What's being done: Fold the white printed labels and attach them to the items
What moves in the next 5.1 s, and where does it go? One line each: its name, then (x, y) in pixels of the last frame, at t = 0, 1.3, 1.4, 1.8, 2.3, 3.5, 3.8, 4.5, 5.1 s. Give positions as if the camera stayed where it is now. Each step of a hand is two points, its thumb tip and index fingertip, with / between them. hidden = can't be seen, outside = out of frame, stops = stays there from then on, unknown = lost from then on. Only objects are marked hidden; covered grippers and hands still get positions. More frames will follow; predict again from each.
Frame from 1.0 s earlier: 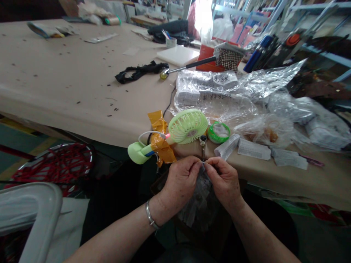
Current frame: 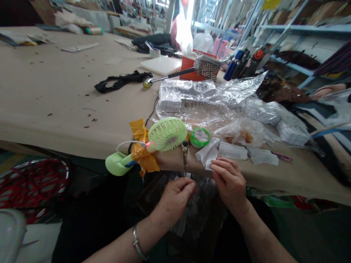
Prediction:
white printed labels: (211, 159) (209, 197) (209, 198) (208, 200) (207, 200) (199, 205) (197, 204) (202, 207) (199, 208)
left hand: (197, 185)/(199, 191) (214, 183)/(218, 187) (213, 184)/(217, 188) (213, 185)/(217, 189) (213, 186)/(216, 189) (205, 186)/(207, 191) (205, 188)/(205, 192) (208, 193)/(208, 194) (210, 197)/(210, 196)
right hand: (214, 172)/(208, 169) (224, 166)/(223, 163) (226, 164)/(224, 164) (222, 168)/(223, 165) (229, 165)/(227, 167) (205, 156)/(206, 140) (221, 156)/(219, 146) (263, 177)/(259, 175) (206, 219)/(201, 222)

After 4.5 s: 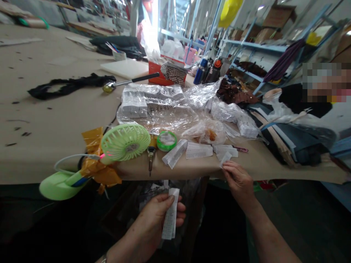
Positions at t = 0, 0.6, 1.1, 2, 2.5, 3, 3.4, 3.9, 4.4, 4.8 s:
white printed labels: (171, 214) (164, 216) (162, 209) (164, 226) (157, 223) (150, 218) (148, 193) (148, 188) (150, 185) (149, 185)
left hand: (177, 197)/(177, 199) (176, 201)/(176, 200) (168, 194)/(170, 198) (175, 206)/(177, 214) (168, 202)/(171, 209) (158, 200)/(162, 210) (148, 192)/(154, 192) (145, 184)/(151, 188) stops
right hand: (225, 171)/(222, 170) (172, 225)/(166, 230) (166, 228)/(159, 231) (171, 214)/(163, 200) (165, 207)/(160, 192) (157, 196)/(160, 198) (151, 188)/(152, 191) (152, 184)/(152, 187) (153, 181)/(153, 184) (152, 185)/(152, 185)

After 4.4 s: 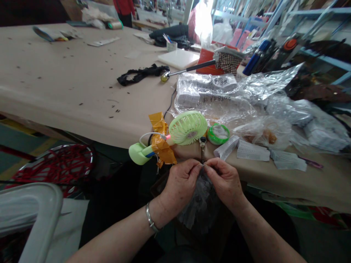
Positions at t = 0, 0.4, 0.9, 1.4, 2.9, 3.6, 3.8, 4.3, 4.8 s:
white printed labels: hidden hidden (228, 151) (229, 179) (222, 194) (221, 195) (216, 194) (215, 195) (217, 209)
left hand: (200, 167)/(203, 172) (200, 168)/(204, 173) (196, 178)/(200, 178) (233, 170)/(237, 178) (228, 181)/(230, 183) (231, 184)/(230, 185) (225, 182)/(223, 186) (224, 183)/(223, 188) (229, 195)/(232, 204)
right hand: (206, 168)/(205, 171) (206, 171)/(204, 171) (226, 166)/(223, 157) (234, 191)/(228, 190) (263, 182)/(274, 166) (231, 205)/(224, 204) (222, 204)/(214, 204) (221, 208)/(216, 201) (223, 189)/(224, 192)

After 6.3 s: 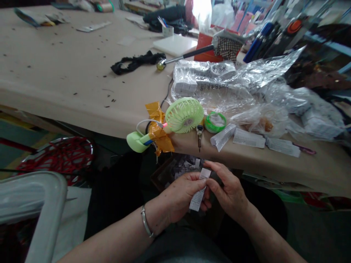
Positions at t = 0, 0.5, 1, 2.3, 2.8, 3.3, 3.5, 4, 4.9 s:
white printed labels: (200, 191) (197, 184) (199, 161) (198, 162) hidden hidden hidden hidden hidden
white printed labels: hidden hidden hidden hidden (225, 140) (219, 171) (216, 178) (211, 181) (211, 187)
left hand: (214, 181)/(213, 190) (208, 175)/(207, 188) (198, 158)/(201, 162) (194, 159)/(198, 165) (193, 166)/(198, 168) (229, 161)/(229, 165) (224, 164)/(226, 168) (220, 168)/(221, 169) (220, 172)/(222, 175)
right hand: (210, 180)/(205, 165) (203, 167)/(203, 171) (201, 158)/(201, 162) (204, 164)/(202, 162) (223, 153)/(220, 147) (228, 181)/(222, 175) (235, 157)/(241, 141) (240, 155)/(238, 149) (240, 149)/(236, 149)

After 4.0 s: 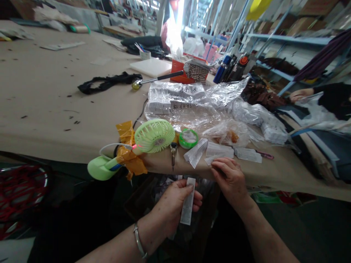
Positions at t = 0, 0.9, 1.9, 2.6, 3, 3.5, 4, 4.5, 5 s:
white printed labels: (188, 202) (188, 208) (186, 204) (185, 207) (183, 208) (182, 209) (186, 211) (180, 209) (176, 214)
left hand: (195, 185)/(197, 186) (196, 190)/(198, 192) (189, 187)/(194, 189) (190, 191)/(192, 191) (190, 192)/(191, 193) (189, 193)/(190, 194) (192, 194)/(196, 196) (185, 193)/(186, 194) (185, 195)/(188, 196)
right hand: (213, 169)/(211, 163) (212, 163)/(209, 163) (195, 216)/(187, 218) (236, 170)/(247, 155) (239, 174)/(244, 162) (243, 174)/(243, 166) (247, 182)/(246, 178) (187, 217)/(180, 220) (188, 220)/(180, 217)

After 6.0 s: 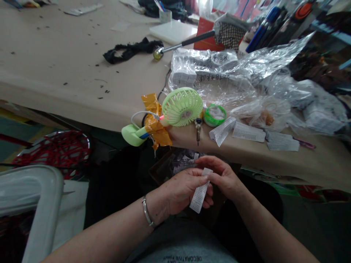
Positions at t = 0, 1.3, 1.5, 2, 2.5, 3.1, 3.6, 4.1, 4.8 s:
white printed labels: (201, 191) (192, 170) (193, 157) (196, 151) (196, 150) (195, 160) hidden hidden hidden
white printed label: hidden hidden hidden hidden hidden hidden hidden (224, 134) (216, 172)
left hand: (215, 177)/(214, 184) (204, 163)/(203, 174) (198, 158)/(201, 165) (195, 149)/(199, 155) (194, 148)/(197, 154) (192, 156)/(195, 164) (186, 167)/(191, 165) (200, 171)/(204, 175) (224, 160)/(225, 164)
right hand: (205, 177)/(200, 164) (199, 157)/(200, 162) (198, 154)/(200, 157) (199, 150)/(198, 150) (199, 148)/(199, 149) (205, 162)/(202, 161) (219, 126)/(219, 115) (223, 148)/(218, 142) (233, 151)/(241, 136)

